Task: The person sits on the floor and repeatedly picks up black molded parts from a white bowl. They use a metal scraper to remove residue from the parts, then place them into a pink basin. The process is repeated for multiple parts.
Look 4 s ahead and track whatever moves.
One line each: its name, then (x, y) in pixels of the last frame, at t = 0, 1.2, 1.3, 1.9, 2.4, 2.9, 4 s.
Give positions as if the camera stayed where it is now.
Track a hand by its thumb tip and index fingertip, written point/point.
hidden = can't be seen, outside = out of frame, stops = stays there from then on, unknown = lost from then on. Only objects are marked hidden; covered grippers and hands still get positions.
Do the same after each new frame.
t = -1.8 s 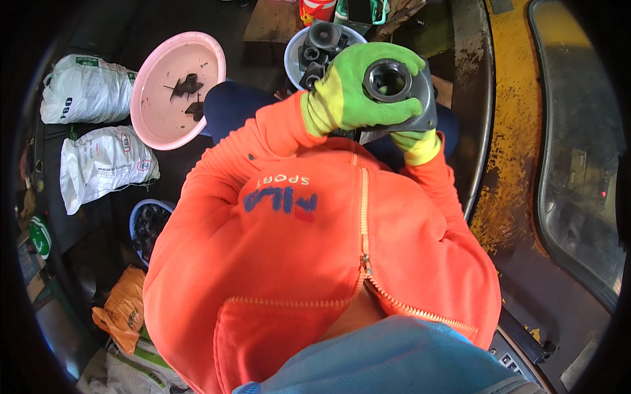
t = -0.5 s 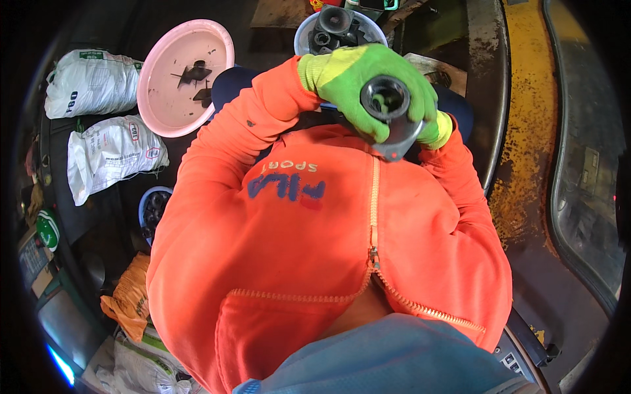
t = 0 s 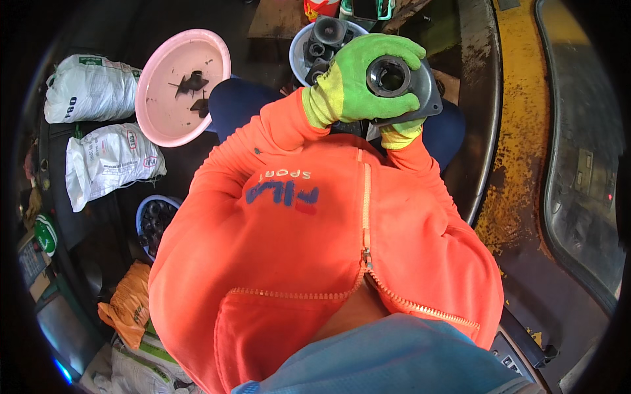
black plastic horn-shaped part: (396, 85) (386, 96) (378, 101) (310, 19) (378, 52) (336, 62) (338, 39)
black-handled metal scraper: hidden hidden hidden (406, 78) (422, 62) (391, 71) (368, 87)
left hand: (407, 103)/(416, 66) (389, 110)/(406, 81) (381, 121)/(403, 94) (371, 33)/(366, 26) (359, 52)/(356, 21) (316, 36)/(342, 29) (343, 58)/outside
right hand: (374, 80)/(385, 52) (350, 113)/(365, 63) (351, 129)/(356, 77) (419, 66)/(397, 67) (410, 59)/(399, 41) (387, 70)/(384, 58) (372, 74)/(353, 73)

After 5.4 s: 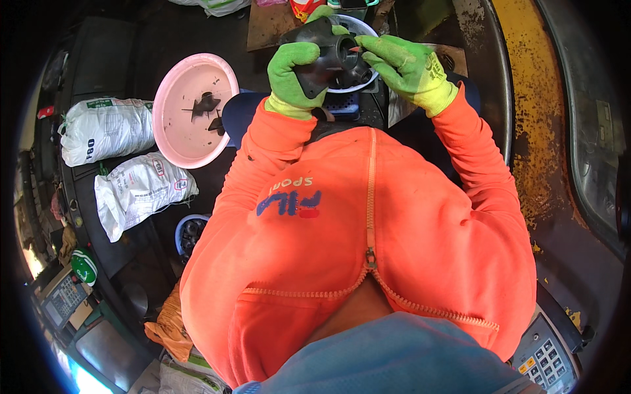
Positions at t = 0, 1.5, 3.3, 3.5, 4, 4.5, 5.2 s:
black plastic horn-shaped part: hidden hidden hidden hidden (355, 66) (359, 62) (381, 56)
black-handled metal scraper: (367, 52) (403, 60) (427, 64) (428, 66) (420, 66) (416, 67) hidden
left hand: (304, 48)/(332, 17) (320, 66)/(299, 17) (217, 92)/(211, 77) (274, 59)/(277, 48) (356, 74)/(354, 57) (363, 69)/(365, 49) (394, 59)/(370, 33)
right hand: (367, 58)/(358, 41) (402, 22)/(388, 29) (430, 43)/(416, 40) (429, 43)/(415, 40) (425, 44)/(411, 41) (417, 46)/(407, 45) (383, 53)/(366, 42)

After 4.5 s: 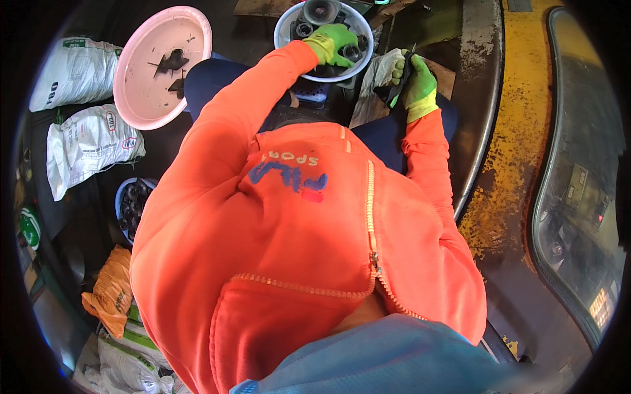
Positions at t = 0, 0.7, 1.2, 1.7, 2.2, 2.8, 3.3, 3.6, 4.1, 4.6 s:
black plastic horn-shaped part: (345, 55) (381, 60) (374, 59) (381, 60) (372, 75) (347, 85) (282, 17) (354, 60) (354, 87) (376, 67)
black-handled metal scraper: (402, 77) hidden hidden hidden hidden hidden (362, 73) hidden hidden hidden
left hand: (347, 64)/(356, 44) (393, 67)/(378, 34) (395, 80)/(392, 48) (392, 72)/(393, 44) (382, 92)/(393, 65) (340, 111)/(373, 90) (261, 2)/outside (357, 72)/(366, 35) (357, 106)/(382, 60) (391, 85)/(391, 43)
right hand: (411, 58)/(401, 53) (383, 57)/(367, 40) (342, 79)/(349, 41) (355, 56)/(366, 36) (340, 103)/(348, 53) (340, 90)/(331, 57) (371, 80)/(360, 63) (338, 68)/(342, 41) (321, 104)/(333, 52) (351, 56)/(359, 27)

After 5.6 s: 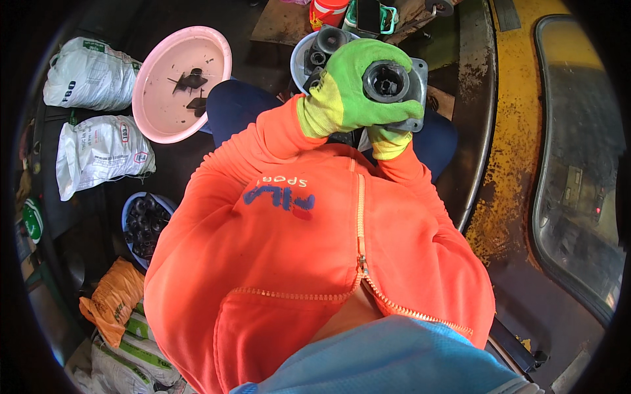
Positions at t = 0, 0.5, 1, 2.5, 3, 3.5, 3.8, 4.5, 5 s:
black plastic horn-shaped part: (392, 89) (373, 126) (393, 88) (393, 91) (380, 124) (319, 33) (361, 71) (386, 94) (394, 89)
black-handled metal scraper: hidden hidden hidden hidden hidden (399, 116) (408, 81) hidden hidden
left hand: (406, 111)/(409, 71) (364, 151)/(394, 131) (397, 110)/(404, 61) (406, 108)/(409, 77) (374, 150)/(403, 125) (324, 23)/(349, 16) (355, 47)/(367, 49) (387, 117)/(389, 68) (407, 106)/(403, 61)
right hand: (357, 92)/(377, 57) (349, 150)/(342, 111) (364, 83)/(372, 58) (374, 77)/(375, 61) (353, 145)/(351, 103) (420, 91)/(394, 97) (405, 81)/(400, 64) (363, 104)/(378, 68) (379, 92)/(385, 67)

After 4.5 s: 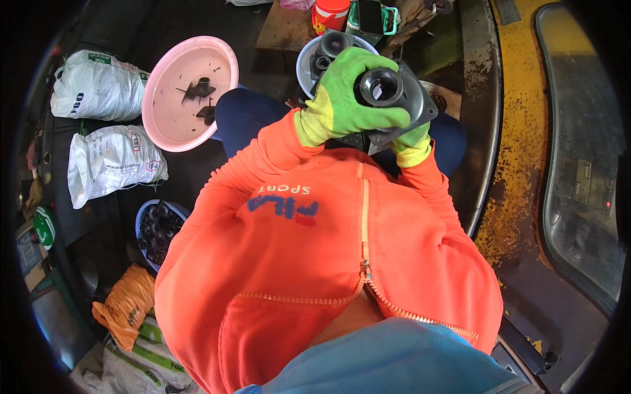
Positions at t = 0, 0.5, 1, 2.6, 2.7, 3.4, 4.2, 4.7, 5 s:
black plastic horn-shaped part: (389, 97) (396, 91) (395, 91) (394, 91) (395, 91) (391, 101) (315, 41) (373, 86) (331, 83)
black-handled metal scraper: hidden hidden hidden hidden hidden hidden (410, 109) (406, 90) (403, 80)
left hand: (392, 120)/(391, 70) (410, 107)/(403, 63) (417, 113)/(399, 67) (408, 112)/(407, 64) (409, 112)/(406, 64) (398, 121)/(407, 77) (321, 31)/(349, 33) (319, 45)/(364, 50) (304, 50)/(346, 51)
right hand: (367, 108)/(380, 71) (382, 95)/(387, 69) (368, 92)/(375, 64) (386, 111)/(396, 80) (384, 109)/(396, 84) (386, 125)/(382, 95) (430, 95)/(399, 85) (394, 77)/(383, 60) (383, 87)/(405, 57)

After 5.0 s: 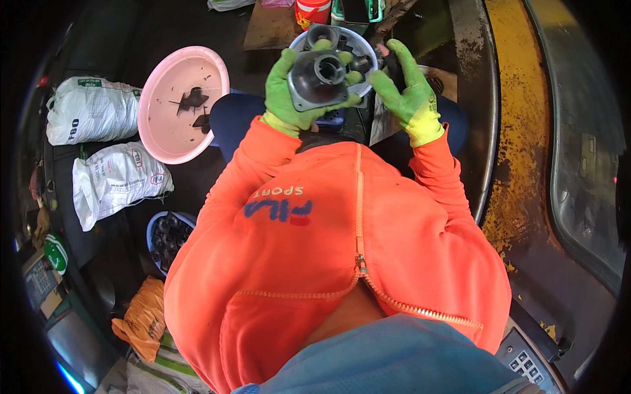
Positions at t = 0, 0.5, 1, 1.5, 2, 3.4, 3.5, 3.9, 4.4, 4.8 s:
black plastic horn-shaped part: (318, 79) (302, 73) (315, 71) (316, 70) (321, 66) (330, 58) (330, 58) (338, 66) (328, 71) (324, 67)
black-handled metal scraper: (392, 67) (383, 79) (375, 74) (359, 69) (360, 73) (375, 113) (382, 116) (384, 91) (384, 59) (367, 65)
left hand: (286, 49)/(329, 44) (275, 47)/(301, 45) (282, 42)/(318, 38) (303, 50)/(326, 32) (319, 61)/(317, 46) (336, 85)/(313, 15) (336, 84)/(320, 25) (358, 130)/(331, 18) (306, 61)/(337, 37) (302, 53)/(334, 28)
right hand: (372, 77)/(391, 43) (370, 88)/(383, 59) (377, 82)/(375, 64) (360, 77)/(352, 55) (358, 85)/(356, 63) (362, 88)/(342, 95) (370, 81)/(347, 94) (373, 62)/(354, 58) (372, 67)/(364, 45) (367, 74)/(363, 59)

